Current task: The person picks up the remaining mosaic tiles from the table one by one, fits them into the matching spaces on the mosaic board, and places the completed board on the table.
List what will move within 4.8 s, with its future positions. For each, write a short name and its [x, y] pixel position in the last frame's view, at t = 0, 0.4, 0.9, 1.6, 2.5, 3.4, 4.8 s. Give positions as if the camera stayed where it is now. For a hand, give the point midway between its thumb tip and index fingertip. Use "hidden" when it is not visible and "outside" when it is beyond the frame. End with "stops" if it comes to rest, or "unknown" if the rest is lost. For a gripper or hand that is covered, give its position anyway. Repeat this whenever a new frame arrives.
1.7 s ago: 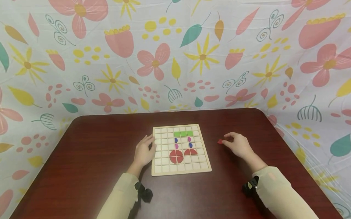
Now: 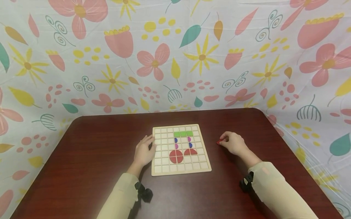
red quarter-circle tile: [219, 142] [218, 142] [214, 143] [209, 146] [201, 149] [194, 153] [188, 158]
right hand: [226, 141] [225, 140] [221, 141] [216, 145] [208, 149] [201, 153] [195, 157]

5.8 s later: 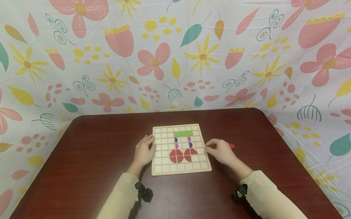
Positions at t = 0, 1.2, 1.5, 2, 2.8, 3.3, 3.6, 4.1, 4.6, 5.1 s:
red quarter-circle tile: [232, 146] [232, 146] [230, 145] [229, 145] [230, 143] [227, 143] [224, 143] [222, 145] [215, 150] [210, 154]
right hand: [211, 147] [235, 143] [236, 144] [236, 146] [234, 140] [232, 141] [231, 141] [226, 143] [221, 147] [216, 150]

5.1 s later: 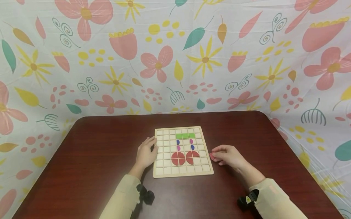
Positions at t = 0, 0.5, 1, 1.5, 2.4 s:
red quarter-circle tile: [212, 156] [208, 159] [204, 160] [199, 161] [196, 162]
right hand: [218, 153] [213, 155] [210, 156] [205, 158] [202, 164]

